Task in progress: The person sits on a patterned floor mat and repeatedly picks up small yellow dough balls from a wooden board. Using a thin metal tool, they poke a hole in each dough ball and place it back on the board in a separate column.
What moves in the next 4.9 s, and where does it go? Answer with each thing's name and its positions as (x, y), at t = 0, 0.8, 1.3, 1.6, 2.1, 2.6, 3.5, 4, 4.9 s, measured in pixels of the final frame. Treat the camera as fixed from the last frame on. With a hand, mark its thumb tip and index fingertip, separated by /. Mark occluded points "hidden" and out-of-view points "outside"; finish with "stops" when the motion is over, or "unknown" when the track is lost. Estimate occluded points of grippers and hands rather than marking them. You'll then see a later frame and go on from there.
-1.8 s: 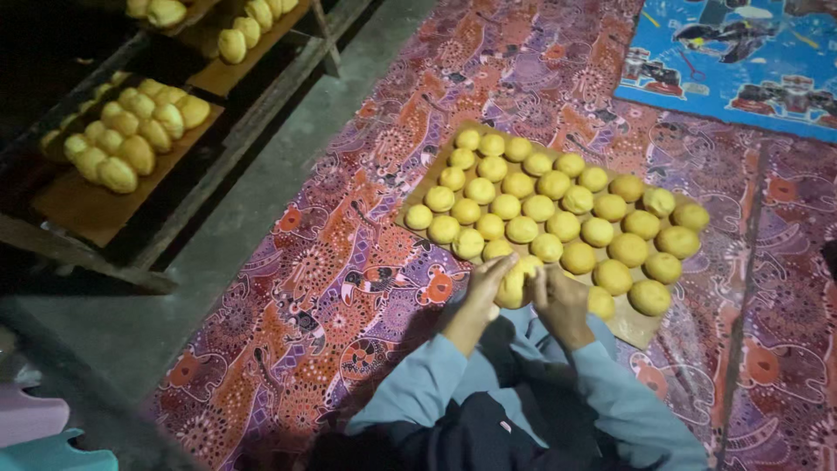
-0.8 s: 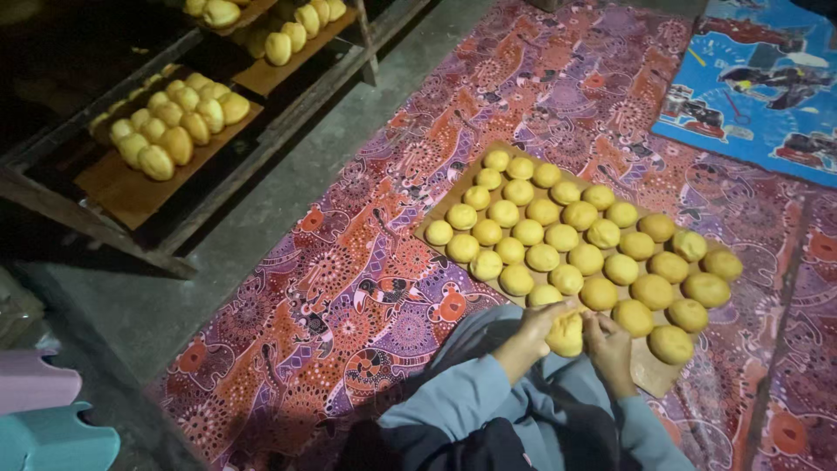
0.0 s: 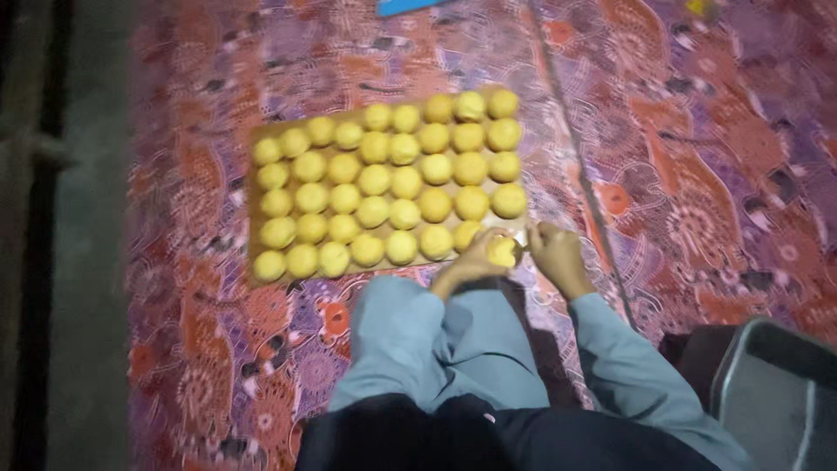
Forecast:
thin metal tool: (522, 247) (578, 244) (524, 209) hidden hidden hidden (546, 225) (541, 233) hidden
yellow dough ball: (501, 251) (515, 231) stops
yellow dough ball: (509, 200) (509, 200) (480, 212) (494, 221) (493, 235) (504, 214) (516, 217) stops
left hand: (508, 274)/(505, 234) (513, 194)/(495, 178) (463, 191)/(470, 188) (493, 198)/(494, 192) (488, 211)/(496, 209) (517, 219)/(508, 198) (512, 227)/(529, 205) (502, 235)/(530, 208) (502, 233)/(528, 213)
right hand: (533, 229)/(540, 239) (594, 243)/(591, 246) (536, 206)/(536, 209) (509, 208)/(517, 216) (512, 204)/(513, 214) (515, 188)/(521, 200) (516, 248)/(538, 231) (538, 238)/(544, 228) (512, 219)/(521, 217)

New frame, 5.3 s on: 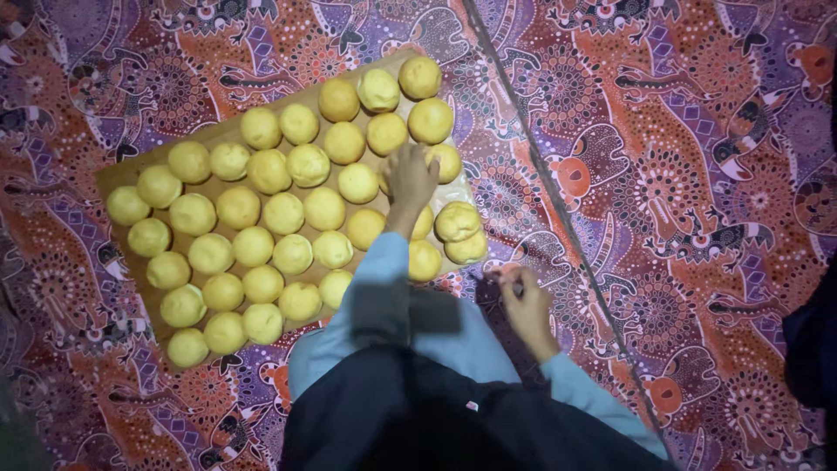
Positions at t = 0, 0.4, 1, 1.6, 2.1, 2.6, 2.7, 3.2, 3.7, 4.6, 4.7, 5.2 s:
thin metal tool: hidden (508, 262) hidden hidden (497, 258) (574, 246) (564, 242) (504, 228) (504, 265) (508, 230) (509, 226) (578, 250)
yellow dough ball: (442, 164) (462, 206) (451, 344) (465, 334) (459, 243) (449, 198) stops
yellow dough ball: (430, 120) (430, 120) (430, 120) (430, 120) (430, 120) (430, 120) (428, 119) (451, 212) (463, 262) (476, 235) (460, 206) (447, 169)
left hand: (438, 165)/(426, 149) (451, 201)/(447, 181) (453, 331)/(455, 314) (453, 312)/(460, 298) (463, 268)/(458, 221) (438, 136)/(422, 111) (433, 134)/(404, 99) (424, 198)/(435, 186) (456, 241)/(465, 235) (484, 269)/(483, 214) (463, 229)/(471, 184) (454, 125)/(450, 110)
right hand: (503, 280)/(508, 278) (515, 268)/(511, 264) (474, 362)/(484, 363) (481, 327)/(488, 341) (511, 240)/(513, 241) (604, 231)/(600, 242) (592, 226)/(587, 235) (514, 228)/(515, 226) (496, 258)/(498, 267) (498, 220)/(506, 226) (526, 208)/(527, 216) (604, 233)/(599, 245)

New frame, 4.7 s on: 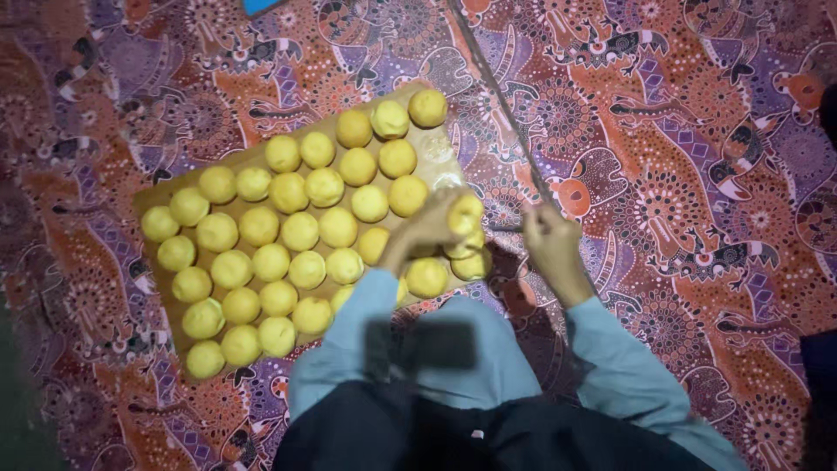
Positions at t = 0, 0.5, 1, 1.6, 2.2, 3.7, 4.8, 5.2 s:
thin metal tool: (507, 229) (576, 255) (549, 229) hidden hidden (519, 281) outside hidden
yellow dough ball: (464, 215) (458, 185) stops
yellow dough ball: (428, 107) (428, 107) (472, 143) (460, 268) (467, 268) (450, 154) stops
yellow dough ball: (426, 277) (426, 277) (426, 277) hidden hidden (436, 259) (445, 465) outside
left hand: (467, 235)/(474, 194) (460, 144)/(457, 131) (472, 139)/(461, 115) (460, 256)/(468, 246) (459, 252)/(470, 243) (448, 271)/(420, 251) outside outside
right hand: (522, 211)/(525, 220) (601, 238)/(597, 250) (554, 229)/(554, 228) (479, 268)/(485, 272) (476, 258)/(484, 270) (538, 267)/(535, 281) outside outside

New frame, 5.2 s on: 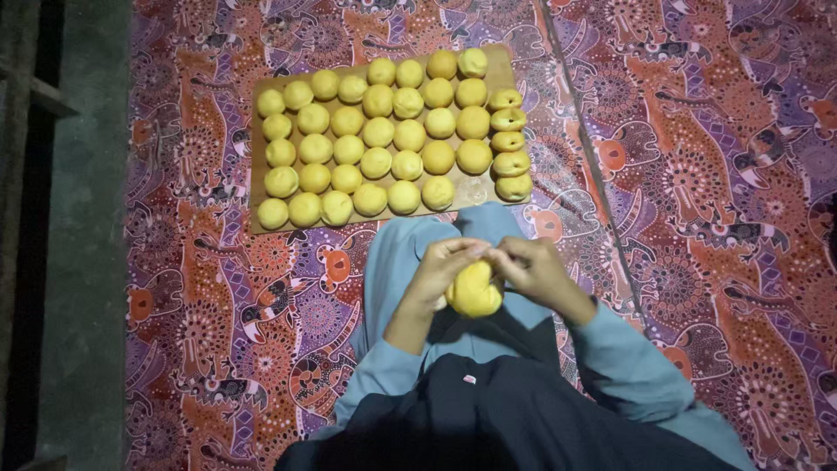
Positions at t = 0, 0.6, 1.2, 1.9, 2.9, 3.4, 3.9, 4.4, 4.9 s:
thin metal tool: hidden hidden (577, 162) (594, 192) hidden hidden hidden hidden (578, 155)
yellow dough ball: (475, 288) (485, 265) (497, 183) (484, 191) stops
yellow dough ball: (473, 156) (473, 156) (473, 156) (480, 155) (477, 208) (493, 214) (493, 224) (504, 211) (482, 171)
left hand: (475, 247)/(484, 246) (477, 237)/(484, 239) (500, 190)/(513, 154) (492, 137)/(470, 118) (477, 169)/(475, 158) (478, 185)/(484, 179) (481, 195)/(488, 192) (509, 216)/(508, 176) (474, 166)/(489, 144)
right hand: (500, 253)/(505, 261) (494, 232)/(506, 245) (601, 145)/(601, 158) (612, 179)/(610, 189) (498, 182)/(504, 187) (517, 174)/(515, 188) (513, 181)/(516, 193) (521, 167)/(524, 179) (602, 136)/(597, 150)

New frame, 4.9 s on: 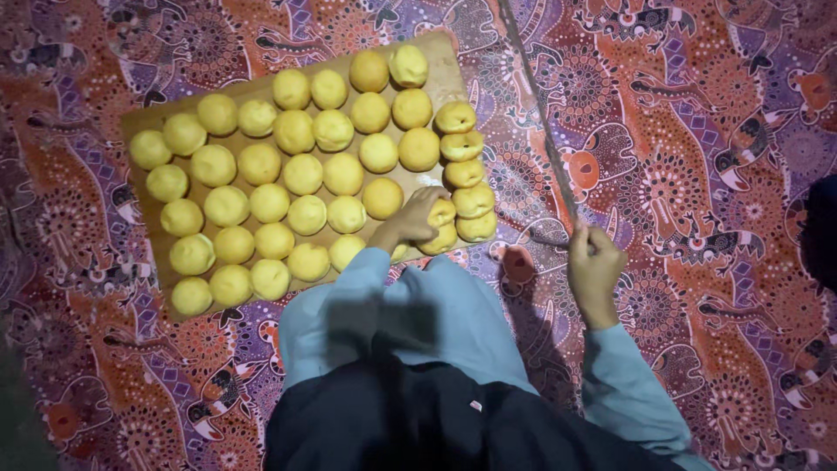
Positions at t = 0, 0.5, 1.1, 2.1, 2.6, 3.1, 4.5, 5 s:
thin metal tool: (555, 242) (548, 261) (477, 298) hidden hidden hidden (493, 273) (468, 387)
yellow dough ball: (439, 212) (435, 233) stops
yellow dough ball: (418, 149) (427, 154) (424, 264) (471, 339) (467, 329) (480, 303) (427, 214) (427, 214)
yellow dough ball: (412, 109) (412, 109) (412, 109) (412, 109) (412, 109) (412, 109) (414, 196) (422, 324)
left hand: (432, 227)/(445, 199) (436, 159)/(413, 132) (400, 259)/(413, 243) (456, 345)/(465, 327) (457, 321)/(465, 308) (496, 343)/(487, 286) (400, 193)/(389, 177) (405, 346)/(405, 319)
right hand: (581, 223)/(576, 233) (573, 242)/(567, 255) (494, 299)/(494, 298) (511, 381)/(513, 386) (491, 343)/(494, 341) (495, 288)/(499, 290) (506, 264)/(503, 266) (486, 385)/(489, 386)

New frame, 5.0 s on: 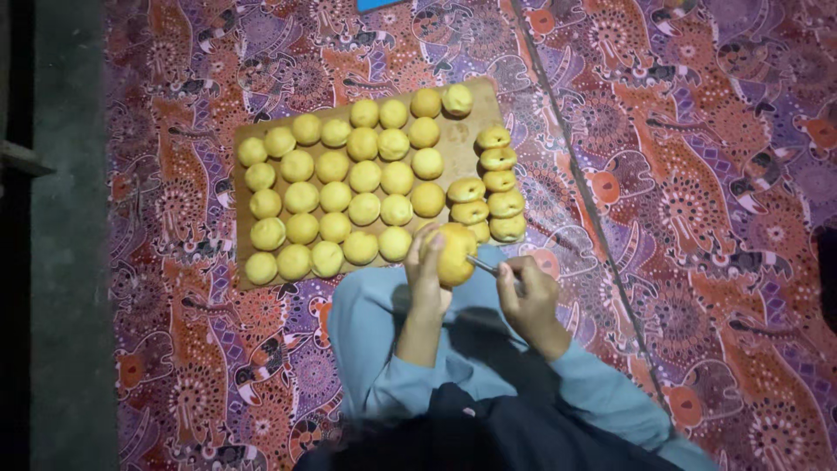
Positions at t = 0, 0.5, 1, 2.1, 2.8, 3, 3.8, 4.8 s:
thin metal tool: (487, 267) hidden hidden (503, 242) (506, 242) (502, 216) hidden hidden
yellow dough ball: (452, 254) (473, 302) (476, 286) (461, 161) stops
pale yellow dough ball: (456, 99) (456, 99) (456, 99) (456, 99) (462, 108) (451, 152) (440, 278) (455, 306)
left hand: (438, 238)/(440, 226) (470, 280)/(473, 269) (460, 267)/(463, 258) (449, 172)/(464, 149) (472, 103)/(444, 85) (447, 149)/(436, 137) (440, 281)/(428, 256) (448, 301)/(448, 285)
right hand: (501, 265)/(504, 268) (491, 283)/(495, 288) (487, 266)/(495, 277) (525, 237)/(526, 242) (525, 236)/(520, 242) (514, 217)/(514, 214) (466, 296)/(471, 301) (472, 298)/(479, 309)

